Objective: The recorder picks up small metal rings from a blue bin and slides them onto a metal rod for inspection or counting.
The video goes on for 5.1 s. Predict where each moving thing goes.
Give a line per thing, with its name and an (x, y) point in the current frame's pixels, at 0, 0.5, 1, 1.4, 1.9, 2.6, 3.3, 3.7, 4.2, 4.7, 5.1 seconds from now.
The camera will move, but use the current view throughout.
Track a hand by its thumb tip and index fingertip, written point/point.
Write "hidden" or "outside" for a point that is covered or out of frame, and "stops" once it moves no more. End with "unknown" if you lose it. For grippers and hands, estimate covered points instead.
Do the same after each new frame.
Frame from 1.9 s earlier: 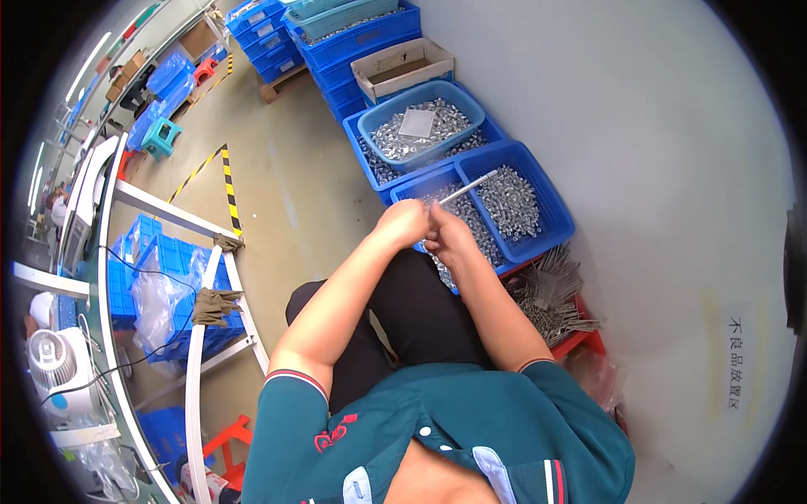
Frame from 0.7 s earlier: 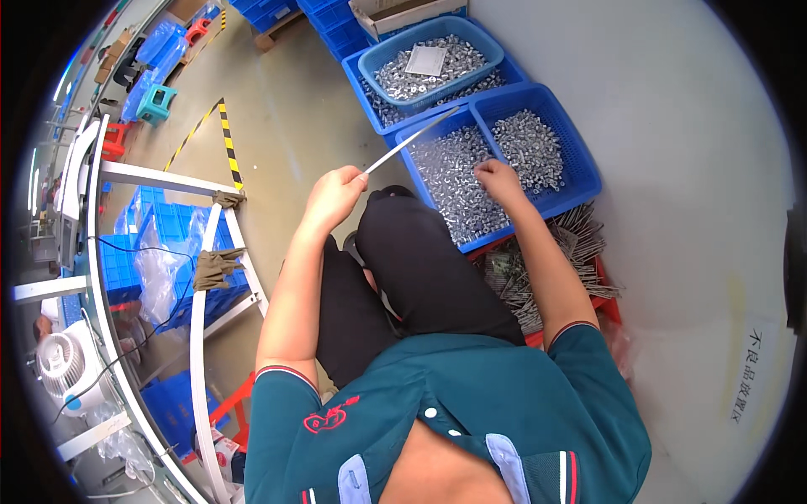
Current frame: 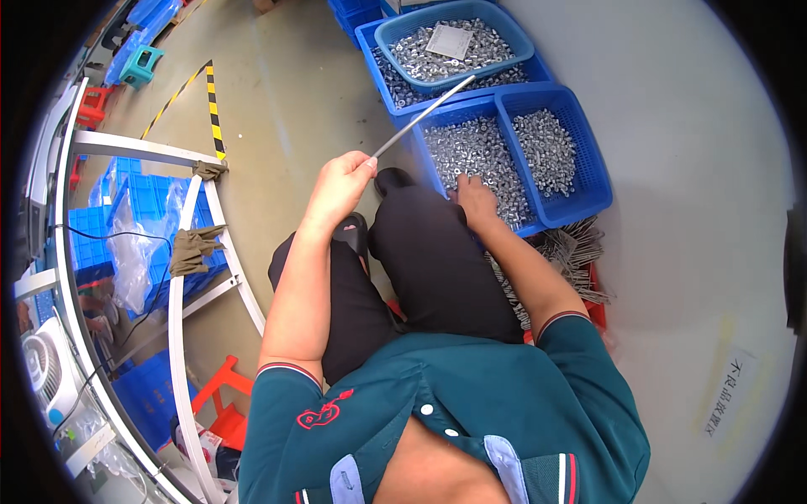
thin metal rod: (417, 120) (407, 125) (407, 140) (404, 149) (402, 153) (369, 156) (439, 224) (442, 227) (444, 215) (438, 192) (450, 195)
handful of small metal rings: (470, 192) (491, 165) (483, 162) (481, 163) (485, 163) (501, 166) (512, 174) (516, 178) (519, 168) (519, 155) (533, 146)
left hand: (372, 160)/(371, 173) (362, 170)/(362, 187) (358, 181)/(355, 196) (353, 191)/(349, 203) (352, 196)/(350, 204) (342, 208)/(346, 223) (401, 276)/(405, 288) (402, 280)/(404, 289) (407, 272)/(404, 274) (403, 269)/(410, 279) (403, 263)/(405, 275)
right hand: (452, 193)/(465, 184) (493, 147)/(477, 147) (489, 139)/(473, 144) (481, 140)/(467, 141) (484, 142)/(476, 141) (496, 141)/(489, 142) (504, 154)/(490, 153) (499, 161)/(489, 159) (505, 146)/(489, 144) (510, 134)/(490, 129) (527, 119)/(515, 118)

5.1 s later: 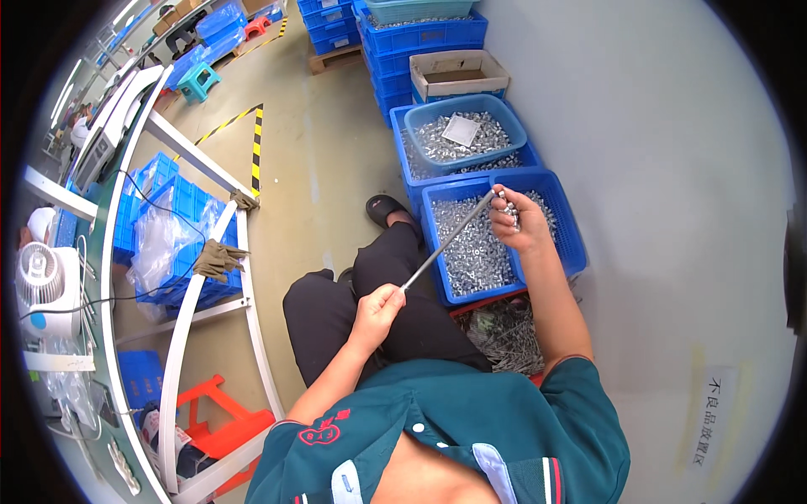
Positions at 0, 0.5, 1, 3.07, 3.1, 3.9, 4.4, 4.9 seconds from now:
thin metal rod: (444, 244) (443, 253) (461, 248) (444, 258) (444, 257) hidden hidden (451, 258)
handful of small metal rings: (509, 210) (507, 222) (519, 222) (495, 234) (496, 232) (500, 228) (505, 226) (507, 225)
left hand: (402, 293)/(401, 304) (399, 289)/(396, 296) (423, 289)/(421, 306) (404, 295)/(397, 316) (404, 296)/(396, 317) unknown
right hand: (506, 189)/(497, 189) (501, 202)/(490, 204) (514, 194)/(495, 194) (494, 215)/(485, 216) (495, 212)/(485, 213) (501, 205)/(492, 204) (500, 207)/(491, 204) (499, 208)/(493, 210)

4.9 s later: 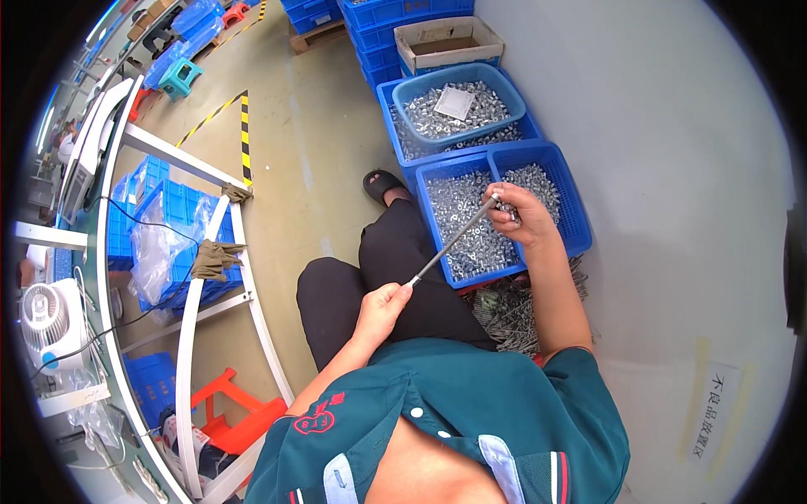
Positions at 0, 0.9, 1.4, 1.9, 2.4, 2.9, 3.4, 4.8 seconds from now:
thin metal rod: (449, 244) (459, 213) (444, 229) (446, 238) (448, 236) (452, 233) (453, 232) (443, 200)
handful of small metal rings: (507, 209) (491, 220) (499, 206) (498, 203) (494, 202) (496, 203) (487, 204) (480, 222)
left hand: (407, 288)/(400, 307) (419, 264)/(414, 289) (408, 273)/(403, 296) (408, 282)/(403, 304) (413, 277)/(408, 300) (419, 272)/(415, 296) (424, 273)/(419, 299) (413, 250)/(410, 276)
right hand: (498, 191)/(491, 193) (482, 195)/(467, 199) (494, 185)/(480, 183) (496, 175)/(486, 176) (495, 174)/(485, 173) (496, 172)/(492, 170) (487, 171)/(481, 169) (475, 204)/(467, 200)

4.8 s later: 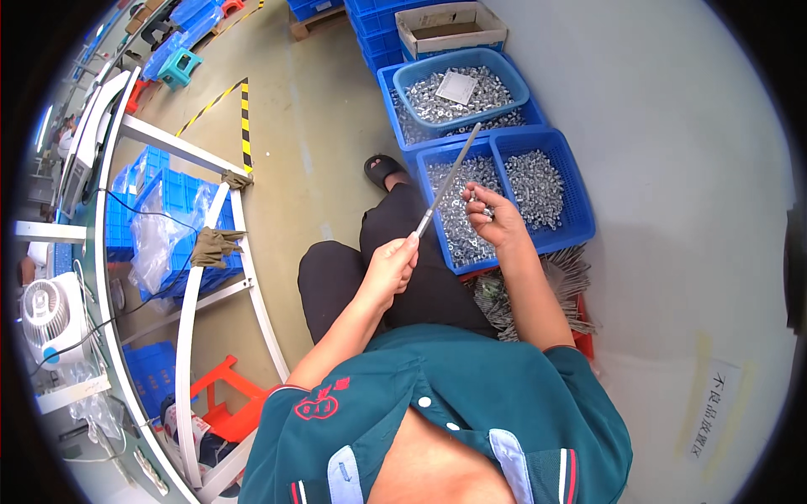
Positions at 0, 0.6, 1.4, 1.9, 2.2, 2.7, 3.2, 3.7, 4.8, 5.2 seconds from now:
thin metal rod: (445, 185) (446, 227) (444, 228) (447, 220) (449, 215) (453, 207) (460, 192) (462, 172) (434, 228) (441, 216)
handful of small metal rings: (483, 208) (496, 191) (490, 197) (502, 194) (507, 185) (511, 180) (482, 199) (483, 204) (505, 194) (501, 181)
left hand: (414, 235)/(410, 262) (409, 270)/(402, 296) (409, 268)/(403, 292) (411, 262)/(406, 286) (410, 257)/(405, 280) (414, 247)/(408, 272) (426, 235)/(421, 265) (424, 220)/(419, 251) (390, 265)/(379, 286) (401, 255)/(392, 281)
right hand: (478, 189)/(470, 186) (498, 165)/(489, 162) (493, 171)/(484, 168) (495, 162)/(487, 164) (497, 156)/(491, 162) (503, 148)/(498, 157) (470, 177)/(461, 177) (477, 180)/(463, 184) (484, 173)/(482, 177) (500, 156)/(478, 160)

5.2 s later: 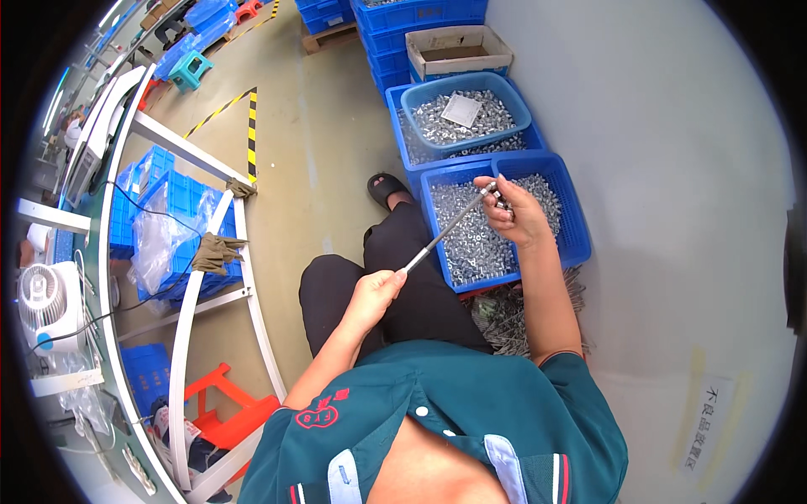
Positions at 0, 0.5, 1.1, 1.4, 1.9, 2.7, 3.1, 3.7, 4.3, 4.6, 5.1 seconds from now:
thin metal rod: (443, 234) (439, 235) (456, 207) (445, 222) (443, 245) (449, 208) (445, 226) (440, 246) stops
handful of small metal rings: (502, 203) (498, 204) (475, 235) (485, 227) (496, 216) (477, 230) (487, 228) (493, 223) stops
left hand: (403, 271)/(393, 296) (397, 273)/(388, 296) (420, 248)/(412, 275) (408, 263)/(401, 290) (403, 283)/(393, 308) (412, 252)/(406, 280) (407, 268)/(399, 293) (403, 285)/(394, 308) stops
right hand: (501, 179)/(480, 181) (493, 184)/(478, 186) (463, 212)/(449, 215) (481, 204)/(467, 207) (494, 194)/(485, 195) (476, 208)/(459, 213) (483, 209)/(475, 208) (495, 197)/(484, 203) (493, 200)/(483, 200) (501, 196)/(488, 198) (497, 201)/(484, 198)

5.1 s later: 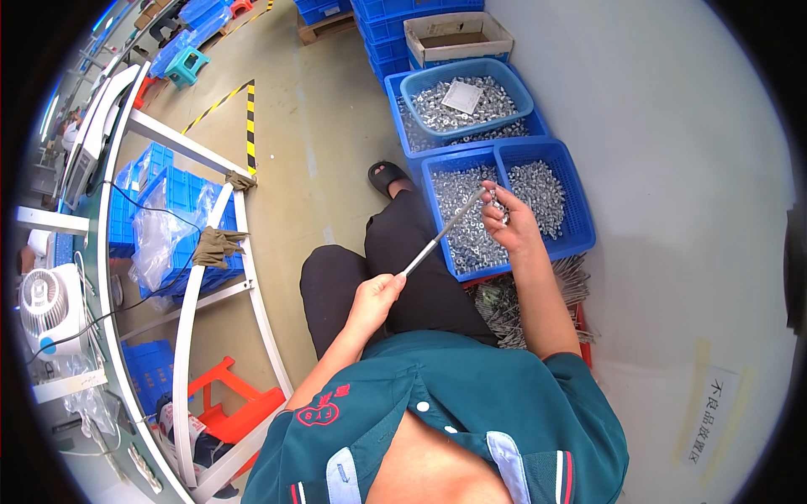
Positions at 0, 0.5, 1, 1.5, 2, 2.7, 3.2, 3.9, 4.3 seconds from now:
thin metal rod: (441, 234) (444, 239) (445, 218) (442, 235) (446, 237) (446, 232) (447, 235) (444, 236) (454, 215)
handful of small metal rings: (499, 208) (504, 208) (486, 219) (502, 206) (507, 210) (503, 202) (508, 201) (513, 207) (479, 225)
left hand: (401, 276)/(394, 298) (404, 277)/(392, 299) (406, 263)/(398, 286) (401, 274)/(391, 297) (402, 277)/(389, 298) (403, 270)/(391, 291) (403, 273)/(390, 293) (400, 272)/(387, 292) (411, 258)/(397, 280)
right hand: (499, 188)/(486, 185) (497, 186)/(487, 189) (481, 199)/(463, 200) (499, 185)/(491, 187) (500, 182)/(493, 191) (501, 176)/(483, 185) (504, 178)/(494, 184) (492, 186)/(495, 188) (462, 202)/(462, 203)

